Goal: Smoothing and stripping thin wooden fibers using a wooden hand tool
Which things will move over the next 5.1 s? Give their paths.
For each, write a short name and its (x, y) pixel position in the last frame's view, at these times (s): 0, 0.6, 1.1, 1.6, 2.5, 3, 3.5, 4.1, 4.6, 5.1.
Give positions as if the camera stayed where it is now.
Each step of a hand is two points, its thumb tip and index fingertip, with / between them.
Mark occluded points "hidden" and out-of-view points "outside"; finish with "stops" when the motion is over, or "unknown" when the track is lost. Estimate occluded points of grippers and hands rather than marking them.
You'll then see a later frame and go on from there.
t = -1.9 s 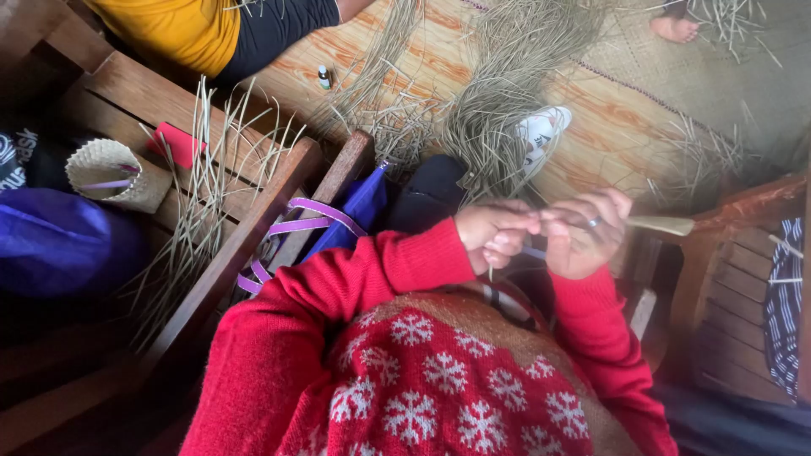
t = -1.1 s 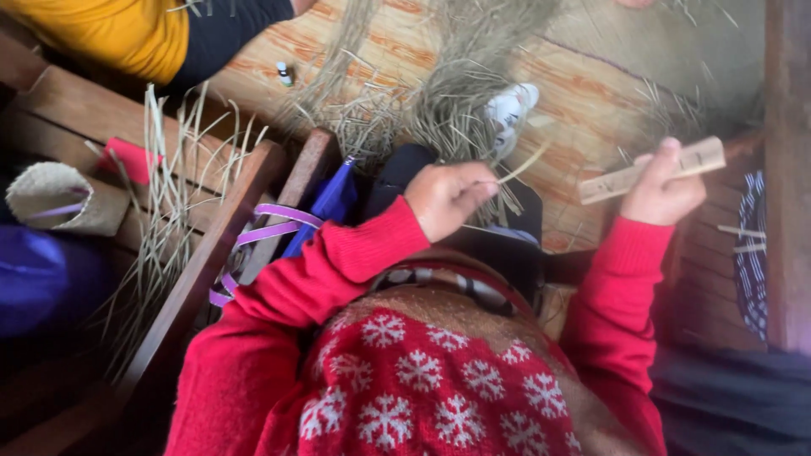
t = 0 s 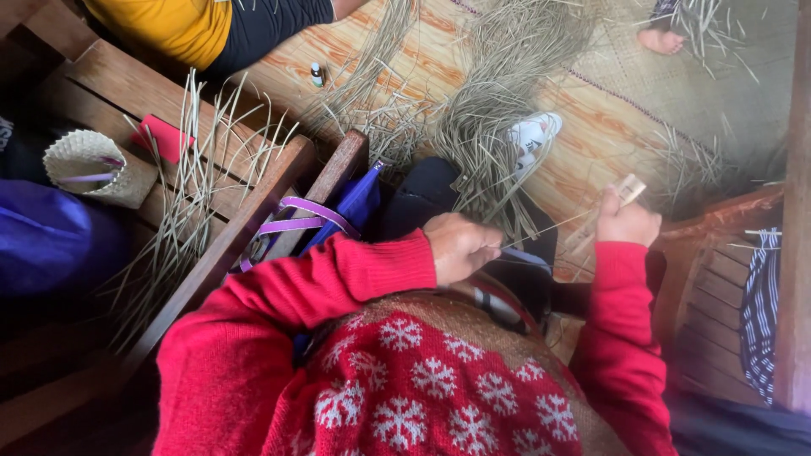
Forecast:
flat wooden scraper tool: (603, 215) (528, 255) (621, 229) (576, 230) (665, 220) (550, 241) (636, 231) (567, 242) (646, 222) (621, 239)
long thin pale fiber strip: (547, 229) (490, 235) (542, 244) (620, 231) (529, 240) (519, 249) (505, 255) (507, 246) (524, 236) (627, 214)
left hand: (495, 254)/(486, 258) (522, 262)/(520, 255) (485, 264)/(480, 273) (552, 241)/(536, 249) (498, 259)/(489, 267) (507, 263)/(503, 268) (488, 273)/(476, 276) (484, 270)/(474, 277) (505, 259)/(486, 250) (594, 232)/(610, 198)
right hand: (606, 189)/(619, 212) (516, 224)/(515, 247) (625, 204)/(627, 240) (557, 211)/(566, 211) (687, 186)/(672, 195) (532, 209)/(531, 234) (632, 200)/(636, 214) (556, 222)/(564, 241) (625, 214)/(628, 211) (598, 215)/(600, 219)

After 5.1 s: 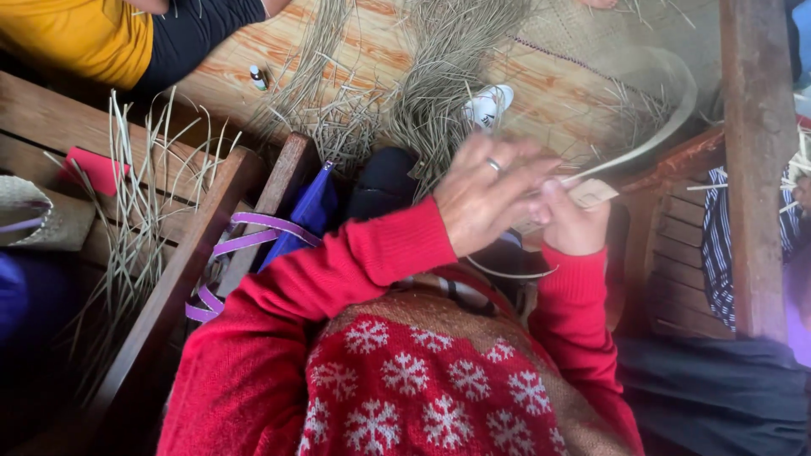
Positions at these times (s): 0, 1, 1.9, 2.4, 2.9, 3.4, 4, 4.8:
flat wooden scraper tool: (573, 203) (499, 234) (515, 176) (626, 180) (497, 186) (521, 170) (515, 196) (615, 168)
long thin pale fiber strip: (573, 177) (468, 187) (487, 188) (494, 174) (480, 182) (475, 188) (488, 186) (508, 145)
left hand: (543, 201)/(552, 164) (443, 191)/(446, 198) (484, 198)/(481, 205) (379, 161)/(368, 167) (473, 200)/(466, 203) (459, 191)/(435, 206) (492, 214)/(485, 217) (445, 140)/(434, 165)
right hand: (548, 183)/(551, 186) (493, 219)/(475, 226) (505, 165)/(497, 178) (617, 173)/(610, 194) (483, 158)/(470, 177) (500, 161)/(506, 174) (500, 170)/(482, 182) (618, 151)/(599, 148)

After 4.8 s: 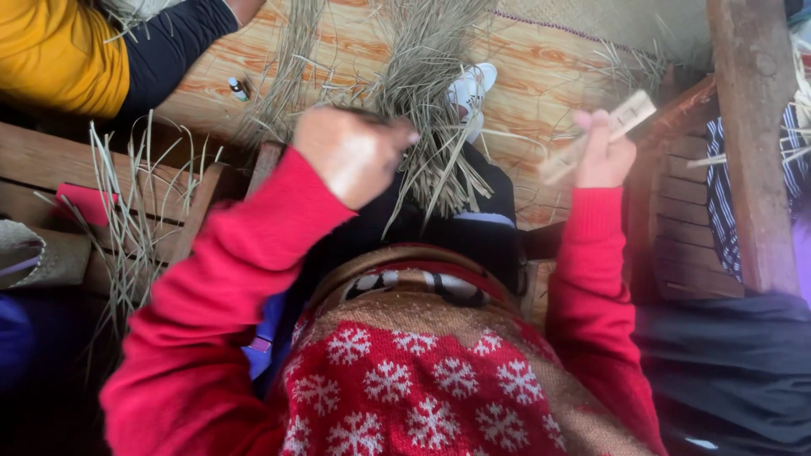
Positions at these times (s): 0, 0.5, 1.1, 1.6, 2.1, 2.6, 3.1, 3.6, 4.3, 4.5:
flat wooden scraper tool: (597, 137) (483, 145) (466, 134) (458, 161) (588, 158) (474, 188) (541, 167) (468, 178) (592, 154) (523, 150)
long thin pale fiber strip: (469, 130) (462, 162) (424, 171) (447, 192) (421, 178) (390, 145) (340, 153) (374, 141) (322, 141) (353, 141)
left hand: (403, 133)/(396, 160) (448, 165)/(444, 180) (427, 174)/(430, 159) (449, 191)/(442, 208) (281, 196)/(295, 182) (458, 207)/(451, 209) (390, 176)/(373, 177) (439, 201)/(440, 199) (357, 153)/(361, 159) (436, 156)/(446, 157)
right hand: (597, 118)/(578, 117) (469, 128)/(474, 155) (455, 140)/(468, 160) (442, 142)/(440, 175) (586, 137)/(581, 168) (456, 164)/(449, 180) (529, 155)/(538, 176) (448, 156)/(441, 173) (589, 133)/(583, 166) (514, 136)/(487, 133)

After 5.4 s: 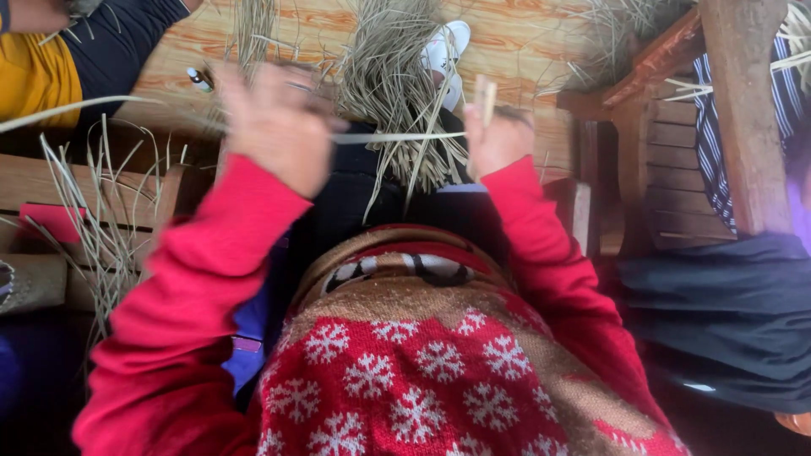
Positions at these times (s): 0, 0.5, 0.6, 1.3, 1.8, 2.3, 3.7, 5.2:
flat wooden scraper tool: (483, 120) (494, 124) (528, 117) (424, 156) (553, 125) (433, 157) (499, 122) (582, 99)
long thin pale fiber strip: (253, 132) (434, 147) (436, 142) (395, 144) (431, 141) (402, 143) (401, 125) (395, 189)
left hand: (333, 122)/(311, 124) (393, 167)/(385, 170) (360, 160)/(352, 165) (411, 177)/(404, 184) (317, 151)/(299, 161) (414, 175)/(412, 174) (275, 129)/(303, 140) (301, 237)/(311, 242)
right hand: (473, 103)/(477, 139) (479, 115)/(492, 140) (520, 104)/(530, 132) (398, 133)/(404, 149) (539, 114)/(553, 135) (411, 137)/(411, 154) (491, 97)/(491, 130) (571, 92)/(573, 122)

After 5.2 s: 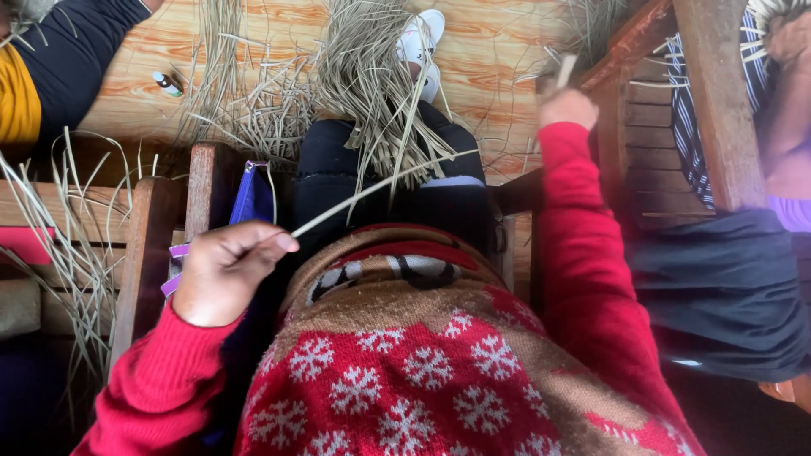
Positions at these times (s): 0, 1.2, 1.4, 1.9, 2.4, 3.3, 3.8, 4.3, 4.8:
flat wooden scraper tool: (560, 84) (603, 82) (523, 114) (511, 93) (476, 143) (514, 74) (584, 86) (601, 46) (483, 78)
long thin pale fiber strip: (378, 187) (383, 209) (382, 166) (427, 185) (406, 187) (411, 145) (304, 108) (403, 97) (374, 89)
left hand: (284, 243)/(295, 247) (326, 265)/(334, 270) (362, 200)/(369, 206) (388, 238)/(392, 249) (377, 204)/(378, 213) (313, 208)/(327, 203) (219, 147)/(214, 163) (321, 120)/(335, 115) (445, 103)/(453, 90)
right hand: (549, 78)/(553, 107) (606, 58)/(588, 69) (539, 77)/(494, 105) (502, 70)/(504, 78) (484, 145)/(438, 144) (502, 57)/(496, 104) (588, 65)/(570, 81) (583, 23)/(583, 41) (454, 53)/(469, 92)

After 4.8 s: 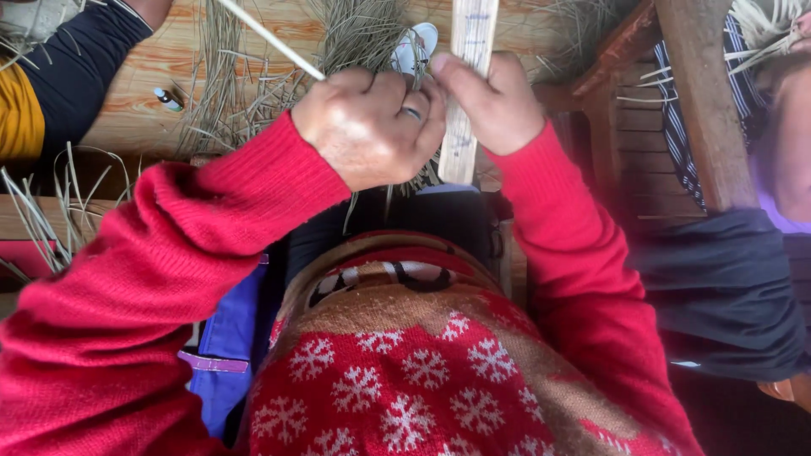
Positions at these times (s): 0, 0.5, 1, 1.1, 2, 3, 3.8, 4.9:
flat wooden scraper tool: (468, 84) (535, 99) (511, 61) (538, 45) (447, 74) (467, 119) (404, 207) (421, 208)
long thin pale fiber strip: (361, 95) (439, 27) (379, 92) (423, 86) (364, 86) (311, 69) (284, 140) (248, 189)
left hand: (427, 106)/(434, 94) (292, 23)/(306, 19) (422, 99)/(443, 90) (379, 108)/(397, 109) (406, 94)/(414, 90) (335, 61)/(348, 67) (264, 87)/(279, 82) (32, 125)/(47, 119)
right hand: (439, 60)/(454, 98) (526, 82)/(529, 100) (503, 39)/(480, 53) (533, 22)/(512, 40) (427, 41)/(424, 80) (437, 124)/(435, 133) (401, 211)/(400, 203) (415, 223)/(424, 219)

